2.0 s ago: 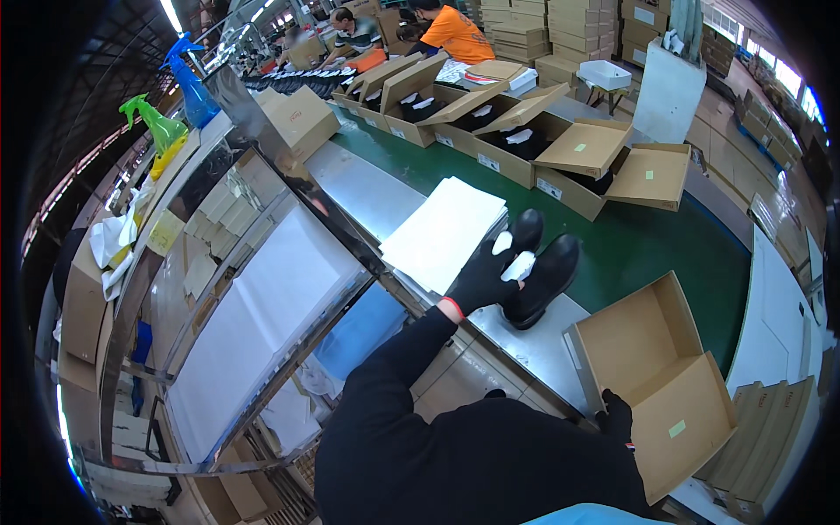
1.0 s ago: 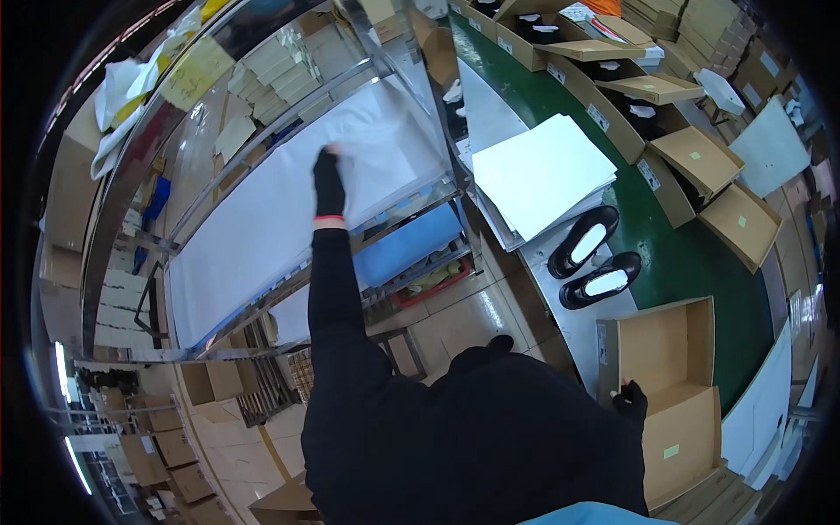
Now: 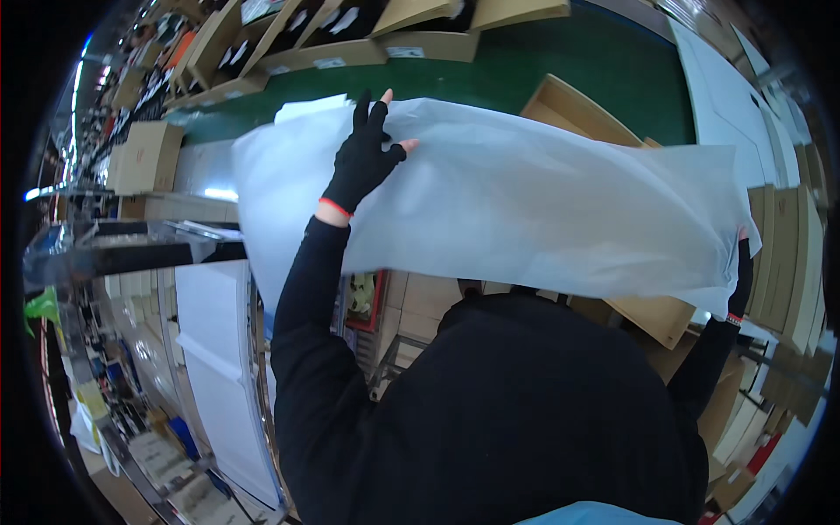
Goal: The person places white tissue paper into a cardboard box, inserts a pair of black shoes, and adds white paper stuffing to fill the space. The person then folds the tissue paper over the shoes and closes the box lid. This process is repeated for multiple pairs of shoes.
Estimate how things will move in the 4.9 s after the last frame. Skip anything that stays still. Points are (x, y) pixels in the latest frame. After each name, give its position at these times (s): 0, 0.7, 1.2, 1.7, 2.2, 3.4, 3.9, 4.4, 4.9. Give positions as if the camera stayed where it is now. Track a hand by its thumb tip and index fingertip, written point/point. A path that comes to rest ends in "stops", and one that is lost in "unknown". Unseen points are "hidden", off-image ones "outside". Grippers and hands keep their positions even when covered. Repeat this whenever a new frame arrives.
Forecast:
white tissue paper sheet: (499, 203) (640, 193) (621, 202) (619, 194) (628, 202) (642, 228) (638, 241) (652, 227) (638, 245)
left hand: (416, 146)/(386, 95) (467, 94)/(433, 89) (471, 112)/(473, 103) (464, 157)/(467, 150) (529, 184)/(532, 148) (544, 231)/(548, 190) (603, 256)/(631, 242) (558, 187)/(563, 159) (556, 211)/(562, 187)
right hand: (743, 233)/(731, 226) (749, 302)/(758, 306) (735, 332)/(750, 337) (710, 246)/(727, 228) (673, 205)/(684, 185) (616, 210)/(617, 181) (703, 236)/(709, 229) (622, 237)/(633, 182) (602, 237)/(615, 179)

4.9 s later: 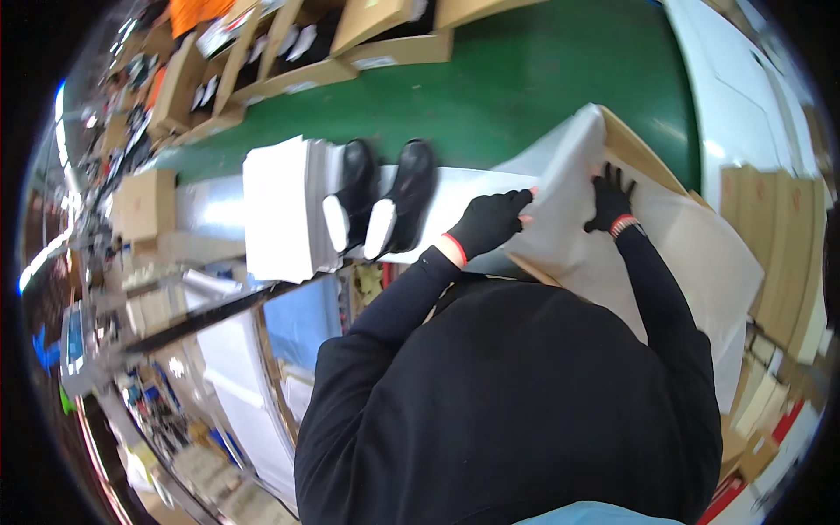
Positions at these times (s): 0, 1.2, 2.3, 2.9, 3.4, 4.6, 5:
cardboard shoe box: (630, 230) (630, 230) (630, 230) (630, 230) (647, 278) (627, 243) (627, 243)
black ankle boot: (403, 199) (506, 218) (569, 173) (574, 180) stops
white tissue paper sheet: (623, 243) (649, 254) (634, 238) stops
crumpled white paper wad: hidden hidden hidden hidden hidden (717, 369) (577, 269)
left hand: (524, 221)/(529, 194) (479, 138)/(480, 143) (511, 242)/(522, 200) (514, 210)/(523, 196) (631, 355)/(618, 354) (680, 386)/(715, 336) (563, 290)/(589, 236)
right hand: (588, 232)/(599, 168) (536, 249)/(517, 204) (574, 176)/(567, 173) (713, 367)/(723, 366) (669, 424)/(672, 425) (707, 388)/(727, 370) (602, 309)/(605, 266)

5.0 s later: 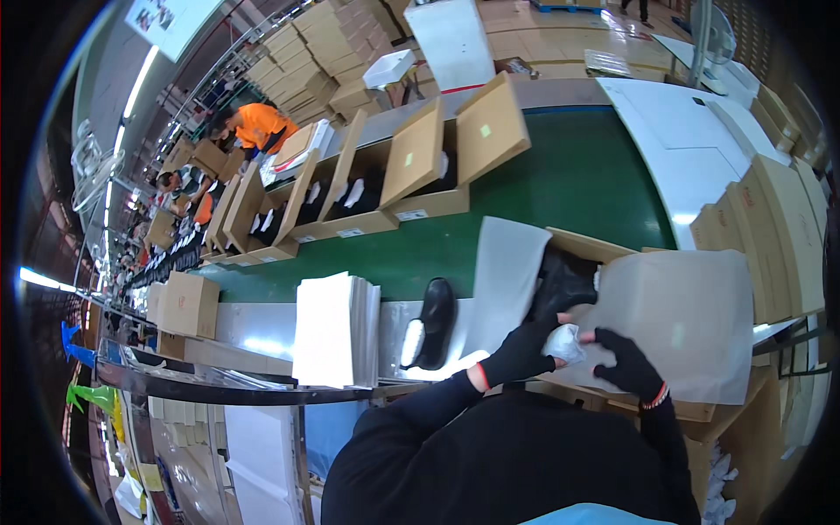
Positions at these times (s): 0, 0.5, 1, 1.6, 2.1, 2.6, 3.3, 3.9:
black ankle boot: (562, 282) (560, 288) (558, 283) (586, 257) hidden hidden hidden hidden
white tissue paper sheet: (623, 308) (623, 308) (607, 314) (616, 325) (618, 310) (589, 316) (605, 322) (657, 309)
crumpled white paper wad: (566, 344) (544, 347) (527, 349) hidden hidden hidden hidden hidden
stiff white paper sheet: (323, 331) (323, 331) (323, 331) (323, 331) (323, 331) (329, 341) (409, 280) (577, 312)
left hand: (559, 365)/(569, 316) (535, 348)/(546, 335) (506, 297)/(492, 258) (634, 273)/(641, 278) (553, 379)/(564, 355) (306, 336)/(290, 343) (368, 270)/(365, 251) (565, 300)/(561, 265)
right hand: (598, 372)/(589, 336) (569, 308)/(544, 279) (564, 332)/(565, 290) (673, 260)/(671, 243) (569, 327)/(573, 284) (587, 343)/(583, 283) (615, 346)/(636, 298) (643, 390)/(681, 362)

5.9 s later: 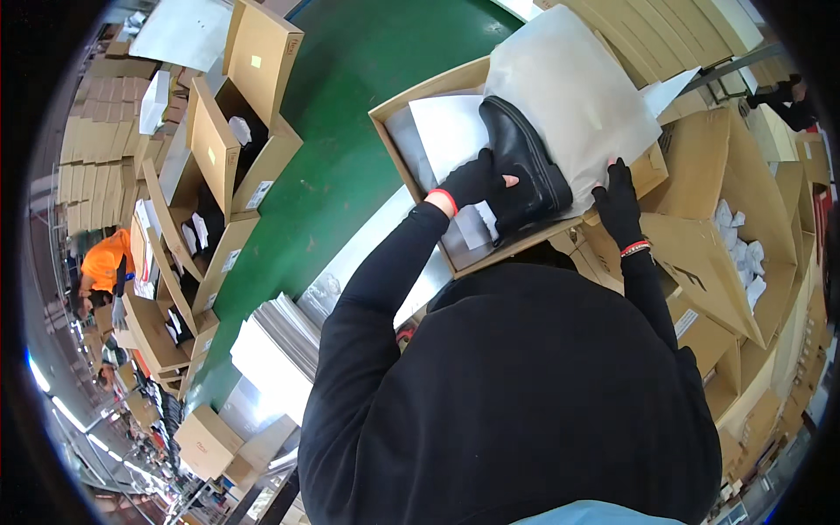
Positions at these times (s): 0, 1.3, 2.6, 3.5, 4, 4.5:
cardboard shoe box: (518, 151) (595, 153) (525, 146) stops
white tissue paper sheet: (564, 105) (619, 124) (578, 123) (560, 127) (460, 157) (477, 164)
left hand: (517, 182)/(484, 150) (591, 181)/(590, 175) (493, 111)/(483, 85) (388, 212)/(382, 183) (413, 240)/(391, 204) (436, 254)/(436, 239)
right hand: (596, 187)/(613, 159) (720, 300)/(728, 296) (634, 142)/(659, 117) (594, 144)/(577, 124) (506, 234)/(499, 212) (419, 161)/(409, 127)

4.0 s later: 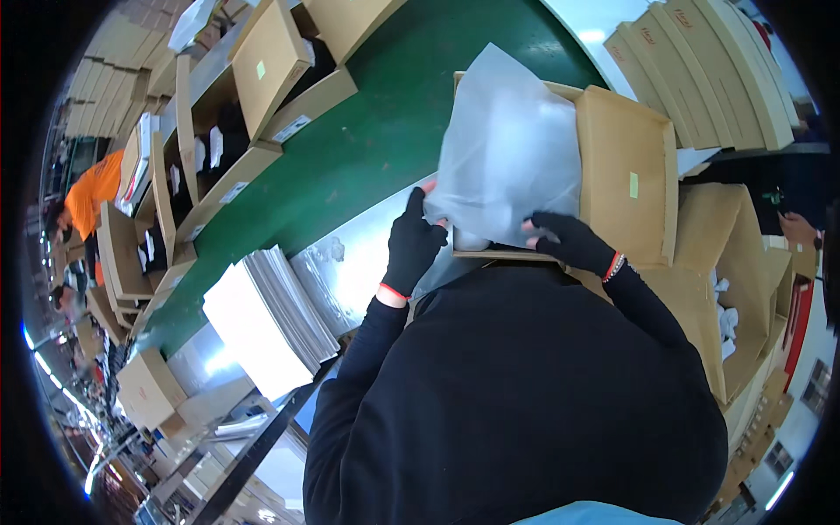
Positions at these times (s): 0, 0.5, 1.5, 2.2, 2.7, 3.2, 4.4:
cardboard shoe box: (571, 173) (571, 173) (554, 165) (557, 179) hidden hidden (753, 59)
white tissue paper sheet: (508, 157) (518, 169) (533, 173) hidden hidden hidden hidden
cardboard shoe box: (328, 63) (328, 63) (328, 63) (328, 63) (328, 63) (328, 63) (451, 118)
left hand: (443, 223)/(431, 182) (460, 244)/(463, 228) (414, 116)/(423, 112) (470, 174)/(463, 161) (610, 133)/(581, 54) (425, 176)/(422, 154) (445, 207)/(437, 204)
right hand: (533, 240)/(529, 218) (461, 151)/(460, 116) (616, 201)/(612, 156) (614, 247)/(599, 233) unknown

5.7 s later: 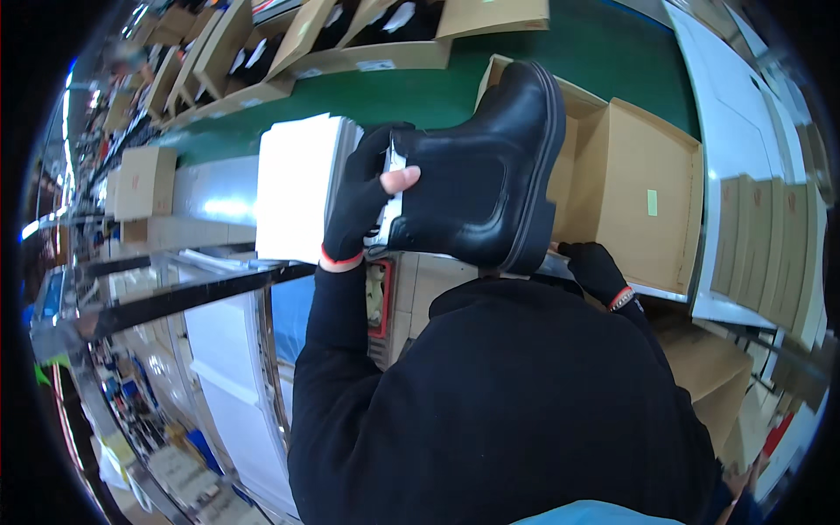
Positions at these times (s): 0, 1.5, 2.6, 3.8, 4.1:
cardboard shoe box: (604, 190) (588, 207) (664, 186) stops
pair of black ankle boots: (479, 177) (433, 217) stops
white tissue paper sheet: (236, 387) (253, 435) (315, 260) (601, 173) (617, 182)
left hand: (418, 173)/(420, 136) (231, 330)/(232, 335) (540, 266)/(555, 245) (499, 118)/(487, 101) (515, 155)/(503, 121)
right hand: (562, 262)/(558, 244) (586, 262)/(574, 239) (636, 180)/(628, 164) (747, 271)/(777, 266) (679, 230)/(696, 200)

